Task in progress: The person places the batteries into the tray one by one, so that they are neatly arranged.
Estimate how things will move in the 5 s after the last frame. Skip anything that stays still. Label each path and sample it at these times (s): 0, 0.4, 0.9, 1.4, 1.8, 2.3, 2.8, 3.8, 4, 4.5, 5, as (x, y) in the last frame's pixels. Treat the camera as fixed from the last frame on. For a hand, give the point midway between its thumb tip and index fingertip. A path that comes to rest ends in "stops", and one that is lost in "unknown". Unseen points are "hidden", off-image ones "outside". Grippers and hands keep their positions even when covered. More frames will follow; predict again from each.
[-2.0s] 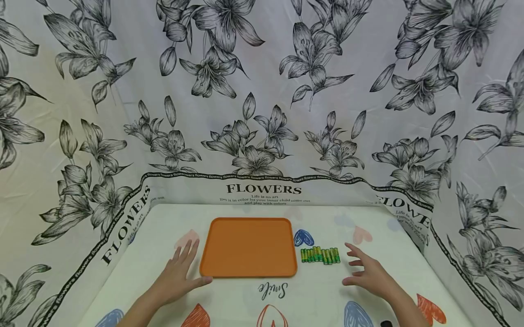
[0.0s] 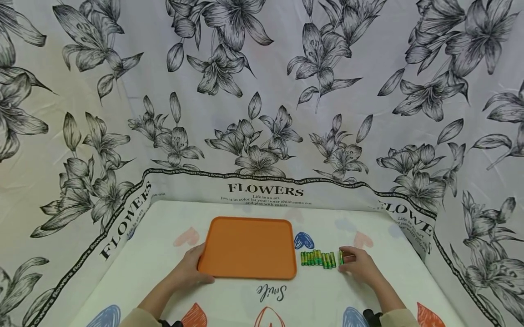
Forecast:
green and yellow battery: (341, 258) (338, 254) (323, 246) (309, 242) (298, 241) (283, 239) (274, 239) (254, 240) (249, 241) (241, 245) (233, 254)
right hand: (335, 260) (332, 256) (317, 249) (301, 244) (290, 243) (275, 240) (265, 241) (244, 241) (241, 243) (231, 248) (221, 257)

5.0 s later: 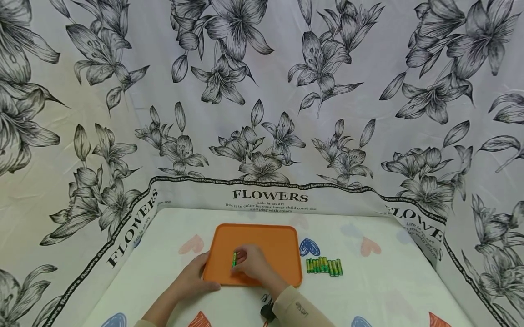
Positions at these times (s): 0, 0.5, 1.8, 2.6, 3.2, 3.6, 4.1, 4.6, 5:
green and yellow battery: (235, 260) (231, 262) (246, 265) stops
right hand: (225, 264) (223, 266) (232, 262) (245, 254) (258, 254) (268, 255) (282, 255) (300, 255) (315, 257)

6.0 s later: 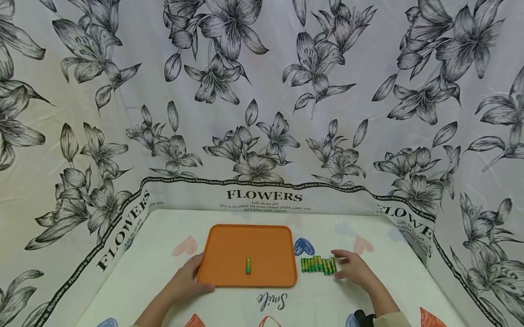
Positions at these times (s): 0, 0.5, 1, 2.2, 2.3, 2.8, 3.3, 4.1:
green and yellow battery: (334, 265) (333, 266) (335, 263) (305, 248) (301, 249) (284, 248) (270, 248) (255, 261)
right hand: (329, 267) (327, 269) (330, 266) (298, 250) (294, 251) (277, 250) (262, 250) (246, 264)

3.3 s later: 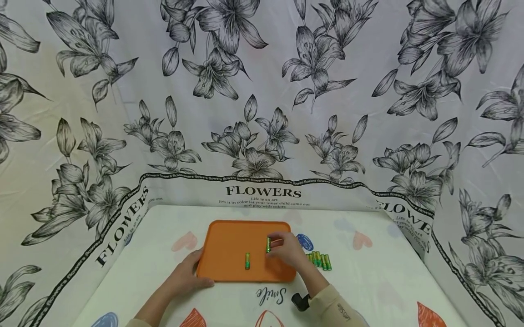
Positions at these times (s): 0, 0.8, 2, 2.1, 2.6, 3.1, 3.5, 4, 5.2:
green and yellow battery: (269, 244) (253, 257) stops
green and yellow battery: (328, 262) (328, 262) (328, 262) (328, 262) (328, 262) (328, 262) (328, 262) (328, 262) (321, 253)
right hand: (261, 247) (245, 260) (250, 256) (253, 254) (272, 245) (295, 244) (313, 252) (322, 262) (316, 256)

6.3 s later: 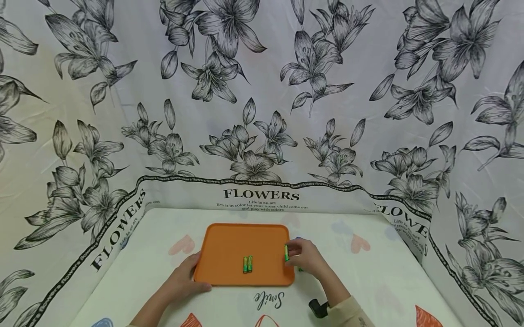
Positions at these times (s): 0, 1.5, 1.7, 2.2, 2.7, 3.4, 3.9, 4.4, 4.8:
green and yellow battery: (287, 253) (254, 262) stops
green and yellow battery: (322, 265) (322, 265) (322, 265) (322, 265) (322, 265) (322, 265) (322, 265) (324, 264) (313, 256)
right hand: (279, 255) (246, 266) (246, 266) (252, 261) (277, 255) (314, 262) (316, 269) (318, 269) (307, 260)

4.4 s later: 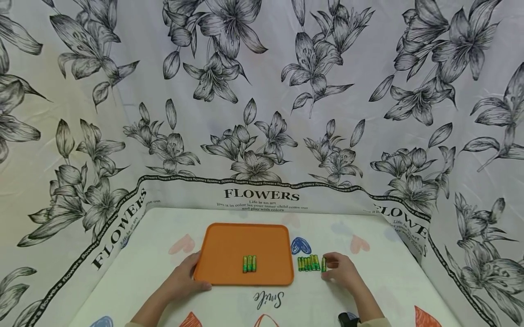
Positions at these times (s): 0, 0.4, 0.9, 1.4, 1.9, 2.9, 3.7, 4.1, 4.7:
green and yellow battery: (323, 264) (313, 256) (293, 254) (282, 254) (268, 258) (258, 263) stops
right hand: (318, 269) (307, 260) (287, 257) (275, 257) (261, 262) (251, 267) (280, 258) (297, 257) (311, 266)

